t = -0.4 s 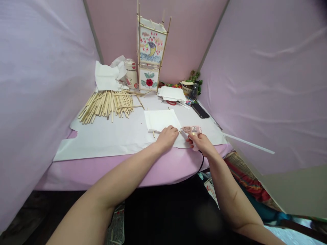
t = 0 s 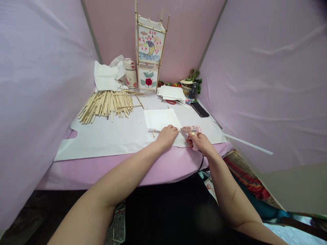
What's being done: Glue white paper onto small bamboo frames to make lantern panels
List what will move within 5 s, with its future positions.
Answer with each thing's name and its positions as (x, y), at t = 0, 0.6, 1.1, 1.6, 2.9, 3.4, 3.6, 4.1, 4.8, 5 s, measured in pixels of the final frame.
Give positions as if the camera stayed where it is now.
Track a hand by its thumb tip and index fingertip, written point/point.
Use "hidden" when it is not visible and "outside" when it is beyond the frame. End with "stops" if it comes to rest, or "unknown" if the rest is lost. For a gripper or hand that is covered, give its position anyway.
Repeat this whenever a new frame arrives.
pink hot glue gun: (193, 131) (193, 131) (194, 131) (192, 130) (183, 132) (184, 132) (185, 131) (180, 134) (180, 133) (177, 135)
left hand: (176, 135)/(177, 136) (176, 135)/(177, 136) (176, 135)/(178, 135) (155, 132)/(155, 125) (153, 133)/(157, 134) (152, 133)/(158, 135) (157, 134)/(162, 134) (157, 135)/(160, 136) stops
right hand: (188, 133)/(187, 138) (188, 134)/(188, 140) (189, 133)/(188, 139) (186, 134)/(186, 140) (179, 135)/(181, 145) (181, 135)/(182, 144) (180, 134)/(181, 142) (178, 137)/(180, 147) (176, 137)/(178, 147) (174, 139)/(176, 149)

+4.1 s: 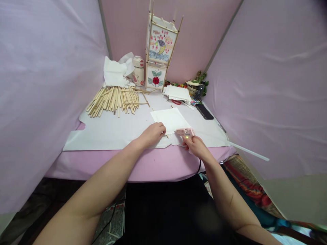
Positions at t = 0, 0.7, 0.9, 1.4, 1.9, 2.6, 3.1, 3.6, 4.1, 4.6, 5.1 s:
pink hot glue gun: (185, 133) (185, 133) (182, 135) (182, 136) (178, 136) (175, 136) (175, 138) (197, 127) (203, 125) stops
left hand: (162, 133)/(165, 135) (161, 133)/(164, 136) (161, 133)/(164, 136) (161, 134)/(163, 136) (159, 135)/(162, 137) (158, 134)/(163, 130) (158, 134)/(163, 130) (158, 134)/(163, 130) (159, 134)/(163, 130) (159, 134)/(163, 130) (156, 129)/(163, 122)
right hand: (183, 137)/(184, 146) (182, 136)/(182, 146) (179, 139)/(180, 148) (179, 140)/(180, 149) (175, 140)/(179, 150) (173, 141)/(176, 149) (172, 141)/(177, 151) (191, 131)/(189, 137) (205, 121)/(203, 122) (208, 126)/(207, 130) (177, 142)/(173, 134)

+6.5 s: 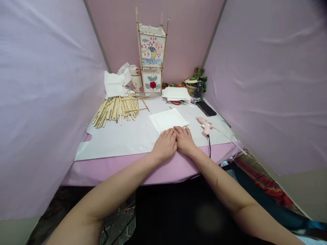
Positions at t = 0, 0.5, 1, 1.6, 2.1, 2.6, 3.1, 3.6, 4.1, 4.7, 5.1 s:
left hand: (175, 142)/(176, 132) (178, 146)/(172, 132) (176, 143)/(167, 130) (173, 140)/(167, 130) (175, 145)/(173, 132) (176, 144)/(173, 132) (175, 141)/(174, 131) (147, 128)/(150, 125) (153, 136)/(156, 131) (155, 133)/(159, 130) (153, 134)/(157, 128)
right hand: (173, 138)/(171, 130) (173, 136)/(174, 127) (178, 134)/(179, 127) (189, 128)/(189, 120) (190, 130)/(185, 123) (179, 134)/(172, 128) (178, 136)/(172, 127) (178, 132)/(173, 129) (163, 133)/(160, 133) stops

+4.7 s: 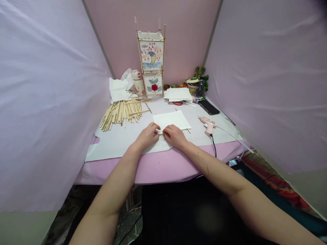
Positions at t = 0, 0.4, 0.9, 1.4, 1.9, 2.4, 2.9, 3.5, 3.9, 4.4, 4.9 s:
left hand: (157, 134)/(161, 131) (156, 134)/(159, 129) (160, 132)/(162, 129) (161, 133)/(163, 129) (161, 134)/(162, 135) (161, 134)/(163, 134) (160, 133)/(162, 135) (160, 133)/(162, 135) (155, 131)/(157, 133) (151, 129)/(153, 129) (153, 129)/(152, 126)
right hand: (165, 133)/(163, 134) (165, 134)/(162, 132) (165, 133)/(163, 130) (165, 133)/(165, 133) (165, 134)/(165, 136) (164, 133)/(165, 135) (164, 133)/(164, 135) (163, 133)/(164, 135) (188, 124)/(185, 122) (186, 123)/(187, 125) (182, 124)/(184, 127)

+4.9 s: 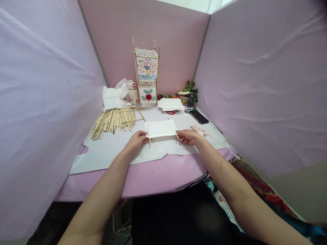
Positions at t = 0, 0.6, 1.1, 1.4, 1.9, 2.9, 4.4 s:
left hand: (148, 137)/(146, 134) (155, 141)/(155, 135) (154, 139)/(153, 131) (154, 140)/(153, 131) (154, 140)/(153, 131) (157, 138)/(155, 131) (152, 140)/(153, 140)
right hand: (176, 132)/(178, 135) (175, 136)/(178, 137) (177, 135)/(178, 137) (176, 135)/(178, 139) (177, 133)/(179, 139) (172, 135)/(174, 130) (175, 139)/(174, 141)

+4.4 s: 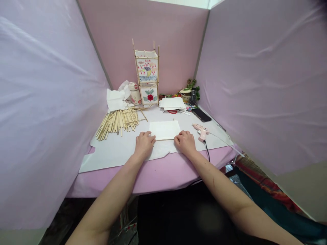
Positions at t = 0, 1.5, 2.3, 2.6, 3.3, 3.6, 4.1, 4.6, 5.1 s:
pink hot glue gun: (202, 131) (200, 130) (179, 142) (176, 146) (171, 147) (171, 148) (172, 147) (175, 147) (179, 145)
right hand: (177, 138)/(176, 140) (201, 134)/(203, 135) (176, 150)/(175, 148) (171, 153)/(174, 157) (167, 152)/(174, 161) (167, 152)/(174, 161) (169, 152)/(176, 161) (170, 151)/(178, 161) (175, 148)/(182, 158)

